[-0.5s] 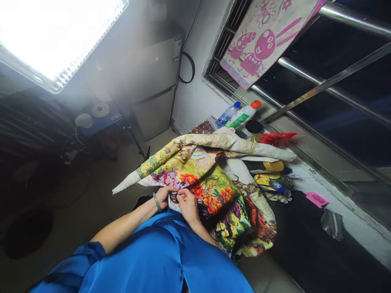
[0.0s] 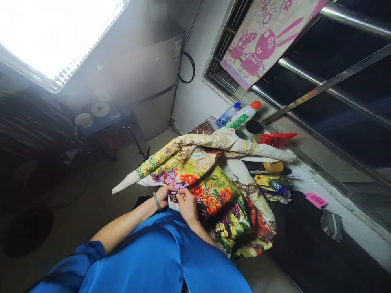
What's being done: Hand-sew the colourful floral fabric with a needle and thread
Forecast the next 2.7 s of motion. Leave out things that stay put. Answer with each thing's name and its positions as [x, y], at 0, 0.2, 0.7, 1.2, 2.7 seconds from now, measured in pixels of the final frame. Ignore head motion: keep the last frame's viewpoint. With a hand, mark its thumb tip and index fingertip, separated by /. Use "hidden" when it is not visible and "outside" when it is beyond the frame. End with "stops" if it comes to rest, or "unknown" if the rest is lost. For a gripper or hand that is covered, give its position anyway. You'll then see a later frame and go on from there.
sewing needle with thread: [177, 193] [176, 193] [184, 179] [308, 173] [178, 191]
right hand: [176, 193]/[176, 195] [175, 191]/[176, 194] [191, 172]/[191, 179] [301, 159]/[299, 169] [178, 191]/[176, 195]

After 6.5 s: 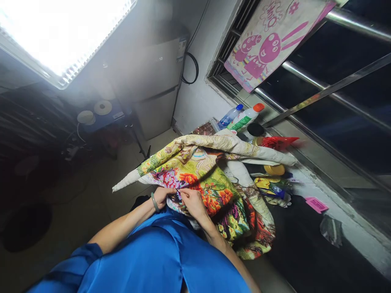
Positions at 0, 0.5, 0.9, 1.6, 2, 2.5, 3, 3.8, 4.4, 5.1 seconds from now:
sewing needle with thread: [178, 190] [177, 191] [176, 194] [176, 186] [198, 183] [235, 179] [287, 172] [177, 190] stops
right hand: [180, 192]/[174, 194] [178, 193]/[175, 194] [175, 193]/[176, 195] [175, 184]/[176, 187] unknown

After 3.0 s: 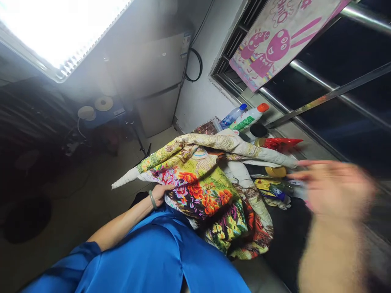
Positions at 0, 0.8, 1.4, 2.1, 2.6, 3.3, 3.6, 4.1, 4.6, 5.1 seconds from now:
sewing needle with thread: [289, 175] [177, 189] [177, 190] [177, 187] [197, 167] [179, 182] [221, 149] [183, 186] [178, 189] [178, 189]
right hand: [318, 161]/[315, 167] [177, 190]/[173, 195] [177, 189]/[178, 192] [180, 188]/[175, 189] [200, 155]/[201, 160] [175, 178]/[182, 184] [219, 146]/[217, 151] [183, 185]/[181, 187] [178, 189]/[177, 196] [179, 190]/[177, 198]

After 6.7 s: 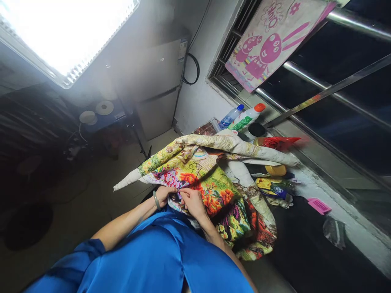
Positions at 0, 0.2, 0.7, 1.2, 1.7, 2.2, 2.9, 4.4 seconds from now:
sewing needle with thread: [179, 190] [179, 190] [178, 190] [177, 191] [176, 192] [175, 192] [177, 192] [254, 156]
left hand: [180, 191]/[175, 188] [180, 191]/[176, 188] [179, 192]/[176, 188] [181, 188]/[177, 187] [180, 187]/[176, 184] [180, 187]/[176, 185] [180, 187]/[175, 187] [179, 187]/[176, 180]
right hand: [179, 190]/[175, 193] [179, 190]/[174, 194] [179, 190]/[175, 195] [178, 189]/[175, 193] [175, 190]/[176, 193] [172, 188]/[176, 193] [177, 192]/[177, 195] [254, 146]/[255, 147]

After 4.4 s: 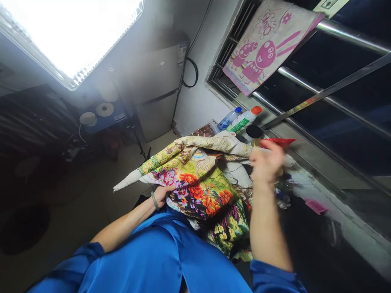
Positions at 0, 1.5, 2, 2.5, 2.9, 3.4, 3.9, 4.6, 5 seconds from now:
sewing needle with thread: [251, 156] [183, 190] [178, 190] [178, 189] [178, 189] [176, 187] [270, 169] [204, 170] [199, 184]
right hand: [251, 147]/[252, 148] [183, 190]/[181, 195] [177, 189]/[174, 193] [178, 190]/[177, 192] [179, 189]/[178, 193] [176, 183]/[174, 187] [255, 158]/[250, 161] [203, 169]/[201, 177] [199, 178]/[195, 176]

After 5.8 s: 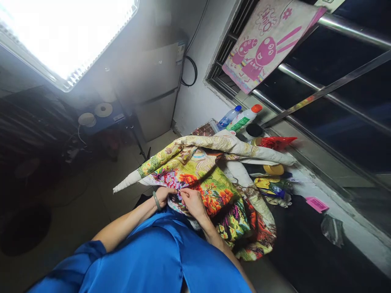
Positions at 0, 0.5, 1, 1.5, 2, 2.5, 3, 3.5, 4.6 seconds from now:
sewing needle with thread: [179, 190] [179, 191] [178, 191] [176, 194] [179, 188] [238, 163] [182, 185] [205, 171] [178, 191]
right hand: [180, 191]/[175, 196] [181, 192]/[176, 197] [179, 191]/[175, 194] [174, 191]/[176, 194] [179, 186]/[178, 188] [257, 152]/[252, 161] [180, 182]/[185, 185] [205, 170]/[202, 167] [179, 192]/[176, 194]

